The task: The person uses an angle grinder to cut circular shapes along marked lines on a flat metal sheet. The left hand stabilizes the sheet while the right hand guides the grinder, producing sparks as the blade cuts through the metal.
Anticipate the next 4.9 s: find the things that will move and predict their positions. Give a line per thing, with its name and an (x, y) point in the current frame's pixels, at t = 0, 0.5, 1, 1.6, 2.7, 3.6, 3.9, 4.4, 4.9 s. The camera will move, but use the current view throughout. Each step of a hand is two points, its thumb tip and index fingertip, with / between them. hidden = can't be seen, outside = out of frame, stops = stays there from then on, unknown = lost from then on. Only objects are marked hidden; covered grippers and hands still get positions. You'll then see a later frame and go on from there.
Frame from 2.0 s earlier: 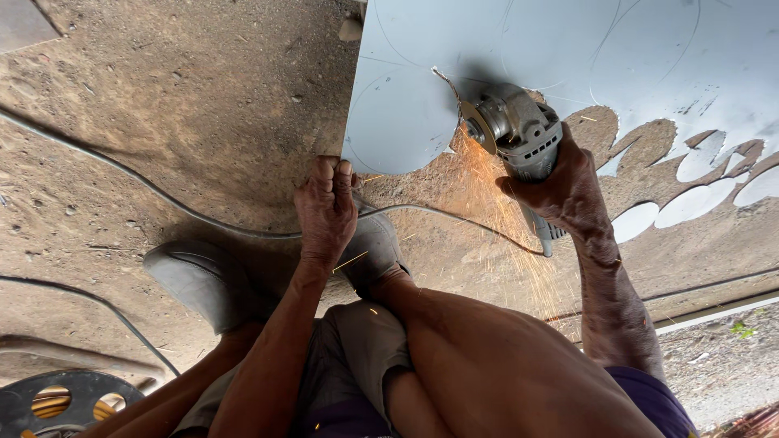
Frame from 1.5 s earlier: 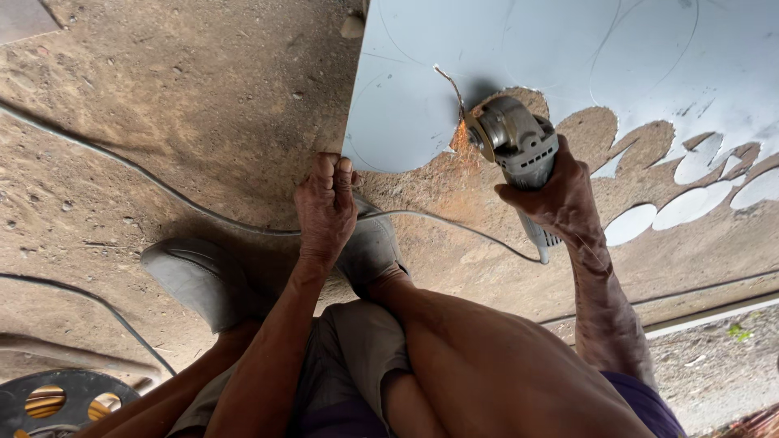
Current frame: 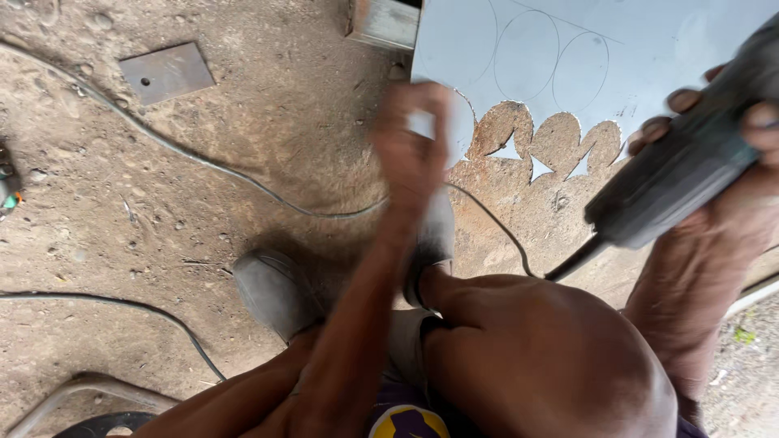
gray angle grinder: (700, 146) (732, 156) (601, 103) (507, 64) (519, 58) (521, 58) (520, 56) (519, 52) (517, 50)
grinder power cord: (304, 212) (415, 213) (403, 188) (431, 210) (436, 202) stops
left hand: (456, 90)/(447, 98) (615, 224)/(585, 273) (415, 196)/(406, 204) (418, 180)/(406, 193) (416, 164)/(406, 187) (417, 165)/(410, 186) (418, 165)/(413, 181) (419, 166)/(414, 167) (420, 165)/(416, 170)
right hand: (739, 122)/(706, 98) (723, 10)/(691, 2) unknown

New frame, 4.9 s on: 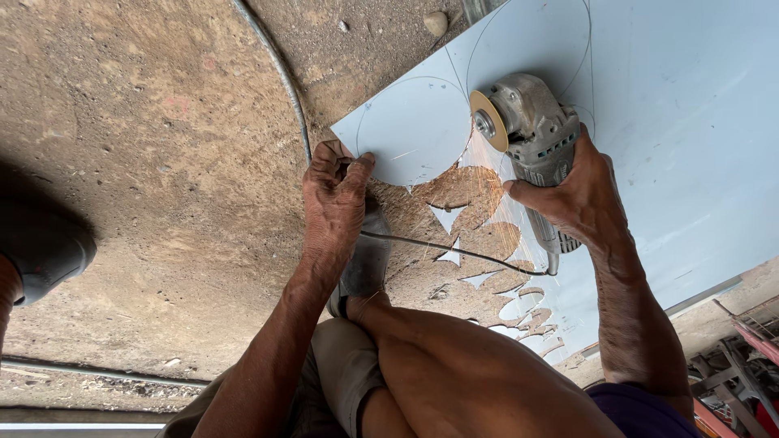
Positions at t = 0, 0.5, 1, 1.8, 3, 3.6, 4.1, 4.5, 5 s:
gray angle grinder: (542, 147) (543, 145) (544, 144) (546, 138) (549, 131) (552, 127) (552, 123) stops
right hand: (513, 190)/(546, 130) (515, 187)/(548, 123) (516, 187)/(551, 120) (519, 182)/(553, 113) (525, 175)/(559, 103) (529, 172)/(564, 104) (528, 170)/(563, 99) stops

